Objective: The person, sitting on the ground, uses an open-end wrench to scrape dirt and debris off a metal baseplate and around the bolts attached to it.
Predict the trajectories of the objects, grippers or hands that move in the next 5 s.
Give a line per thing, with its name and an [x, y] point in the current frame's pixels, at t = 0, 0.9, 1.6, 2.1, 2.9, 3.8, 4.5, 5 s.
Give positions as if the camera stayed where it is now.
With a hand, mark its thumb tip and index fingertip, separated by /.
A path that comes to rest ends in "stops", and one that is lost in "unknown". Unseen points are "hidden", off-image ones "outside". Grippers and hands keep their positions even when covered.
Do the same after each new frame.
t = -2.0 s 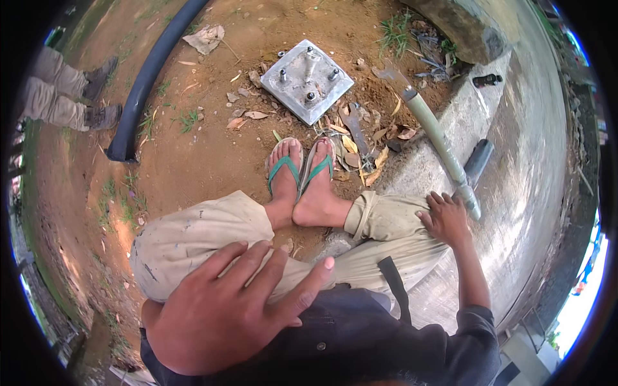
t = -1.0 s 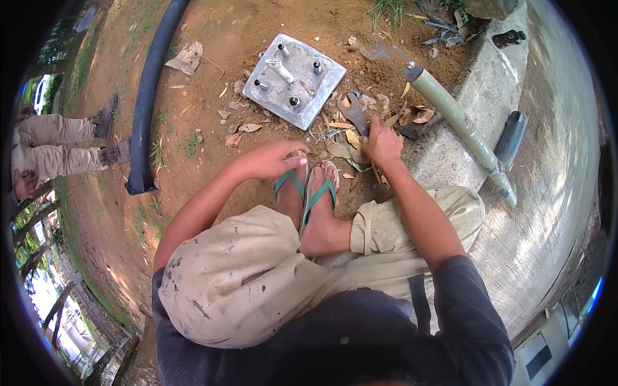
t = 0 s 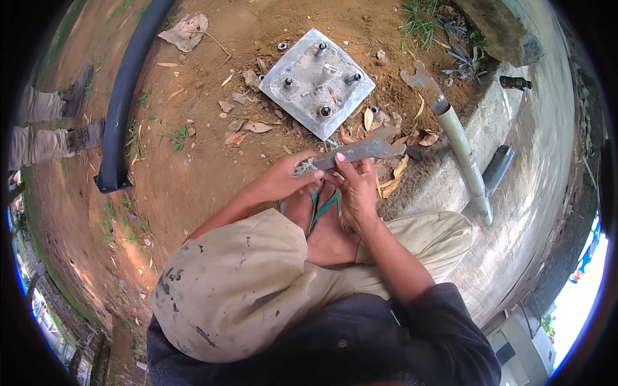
rusty open-end wrench with string tied to its handle: [353, 152] [279, 120] [284, 113] [283, 126] [326, 168] [303, 150] [326, 165] [303, 152]
left hand: [321, 171]/[322, 168] [237, 113]/[236, 111] [248, 106]/[246, 102] [248, 126]/[245, 126] [318, 160]/[322, 158] [300, 143]/[299, 136] [319, 158]/[322, 162] [296, 144]/[296, 142]
right hand: [345, 152]/[342, 143] [264, 116]/[263, 105] [274, 106]/[271, 99] [277, 120]/[270, 115] [317, 179]/[309, 177] [288, 163]/[280, 157] [314, 189]/[308, 180] [275, 175]/[270, 161]

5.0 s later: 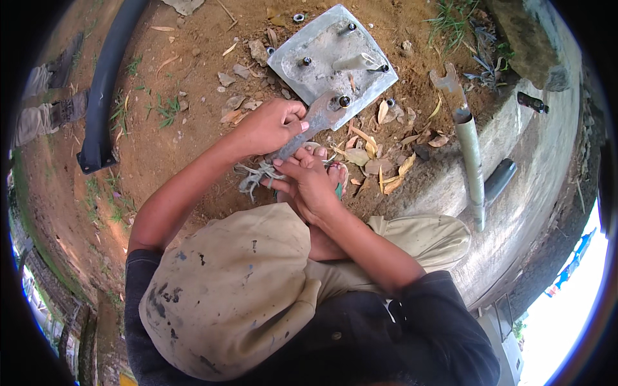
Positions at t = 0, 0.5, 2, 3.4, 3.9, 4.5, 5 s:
rusty open-end wrench with string tied to its handle: [305, 132] [400, 159] [369, 111] [396, 107] [386, 107] [387, 89] [383, 97]
left hand: [302, 127]/[301, 123] [366, 145]/[383, 159] [333, 111]/[339, 132] [383, 113]/[388, 97] [375, 114]/[384, 89] [372, 103]/[395, 91] [366, 111]/[392, 108]
right hand: [276, 161]/[271, 144] [433, 179]/[426, 160] [405, 124]/[394, 96] [445, 108]/[435, 129] [475, 121]/[442, 141] [489, 113]/[447, 129] [473, 117]/[436, 135]

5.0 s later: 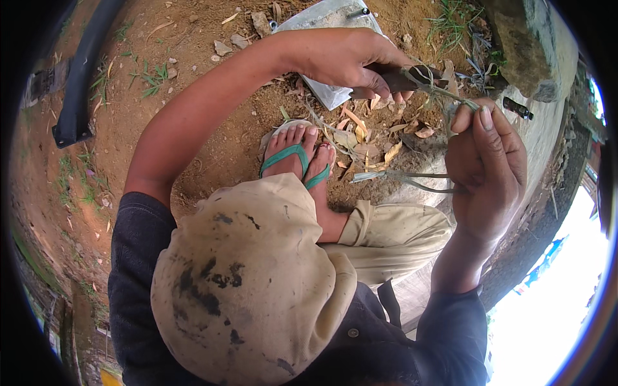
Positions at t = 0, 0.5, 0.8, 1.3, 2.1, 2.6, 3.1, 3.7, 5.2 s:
rusty open-end wrench with string tied to its handle: [401, 79] [395, 84] [395, 82] [407, 113] [393, 87] [379, 83] [407, 92] [385, 104] [395, 88]
left hand: [376, 91]/[400, 93] [370, 84]/[405, 94] [379, 92]/[401, 86] [380, 108]/[399, 83] [388, 113]/[393, 68] [368, 112]/[393, 105] [380, 116]/[386, 90] [383, 121]/[396, 104] [396, 80]/[417, 94]
right hand: [489, 108]/[454, 118] [485, 114]/[448, 125] [476, 111]/[442, 122] [388, 110]/[409, 107] [429, 105]/[418, 67] [421, 116]/[389, 87] [392, 106]/[425, 95] [430, 113]/[428, 100] [441, 103]/[446, 87]

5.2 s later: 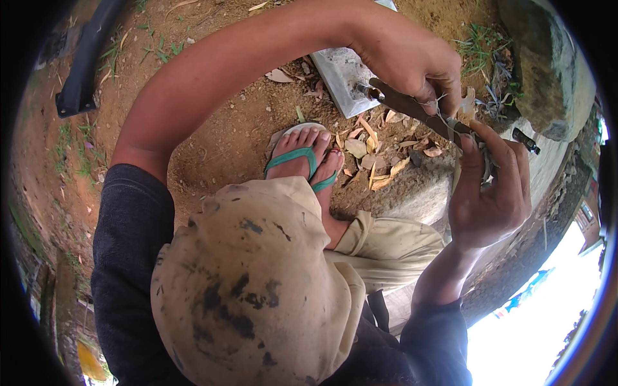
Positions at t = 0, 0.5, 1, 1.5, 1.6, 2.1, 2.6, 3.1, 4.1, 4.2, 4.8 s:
rusty open-end wrench with string tied to its handle: [423, 114] [415, 120] [417, 120] [434, 119] [428, 130] [420, 128] [405, 117] [370, 139] [393, 96] [389, 97] [387, 99]
metal hex nut: [363, 91] hidden hidden hidden hidden hidden hidden hidden [380, 96] stops
left hand: [424, 105]/[441, 122] [418, 109]/[428, 128] [415, 105]/[430, 125] [411, 126]/[428, 110] [401, 128]/[419, 114] [407, 133]/[426, 111] [399, 120]/[409, 107] [379, 133]/[391, 114] [373, 182]/[379, 161] [373, 182]/[378, 161] [382, 127]/[384, 103]
right hand: [465, 137]/[474, 125] [452, 141]/[460, 131] [456, 137]/[465, 127] [461, 131]/[463, 111] [440, 139]/[449, 121] [495, 137]/[455, 167] [497, 133]/[445, 139] [409, 140]/[395, 147] [363, 70]/[354, 82] [354, 86]/[342, 85] [383, 57]/[367, 76]

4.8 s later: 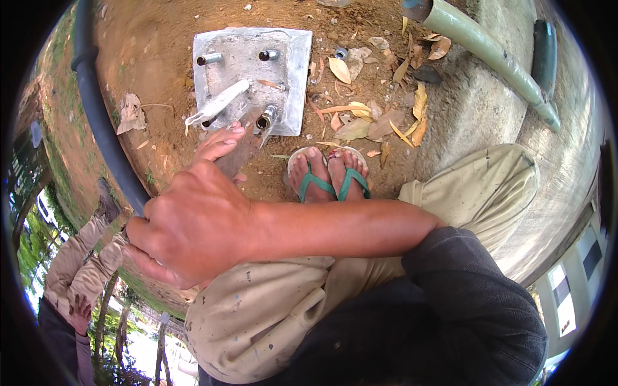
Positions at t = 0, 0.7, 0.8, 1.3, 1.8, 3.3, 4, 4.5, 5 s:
rusty open-end wrench with string tied to its handle: [235, 157] [254, 139] [255, 139] [242, 140] [272, 201] [300, 137] [302, 149] [309, 147] [342, 111]
metal hex nut: [266, 119] hidden hidden hidden hidden hidden [288, 105] [290, 105] [281, 111]
left hand: [291, 145]/[284, 112] [306, 132]/[296, 97] [303, 135]/[292, 99] [266, 152]/[253, 113] [255, 182]/[285, 161] [294, 134]/[302, 132] [293, 145]/[300, 141] [306, 144]/[311, 139] [319, 138]/[337, 129]
right hand: [149, 245]/[170, 229] [142, 215]/[178, 210] [142, 214]/[178, 209] [165, 245]/[184, 212] [275, 327]/[310, 295] [307, 148]/[306, 159] [301, 165]/[299, 170] [311, 159]/[309, 165] [346, 117]/[371, 118]

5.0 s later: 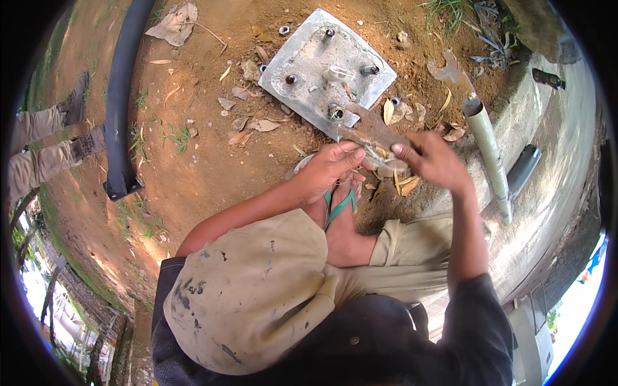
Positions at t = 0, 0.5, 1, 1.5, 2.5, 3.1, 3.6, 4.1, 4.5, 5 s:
rusty open-end wrench with string tied to its handle: [386, 141] [324, 157] [311, 152] [307, 151] [310, 155] [380, 148] [312, 155] [345, 161] [370, 164] [310, 152]
left hand: [360, 151]/[370, 152] [324, 140]/[326, 150] [323, 131]/[319, 133] [321, 131]/[315, 131] [322, 136]/[321, 144] [359, 158]/[369, 155] [318, 138]/[305, 146] [338, 154]/[341, 152] [354, 165]/[363, 165] [313, 137]/[306, 144]
right hand: [391, 147]/[400, 156] [318, 167]/[305, 167] [299, 163]/[288, 163] [298, 158]/[282, 158] [303, 162]/[293, 164] [384, 156]/[387, 165] [303, 165]/[295, 159] [345, 167]/[337, 174] [367, 174]/[363, 179] [294, 161]/[287, 160]

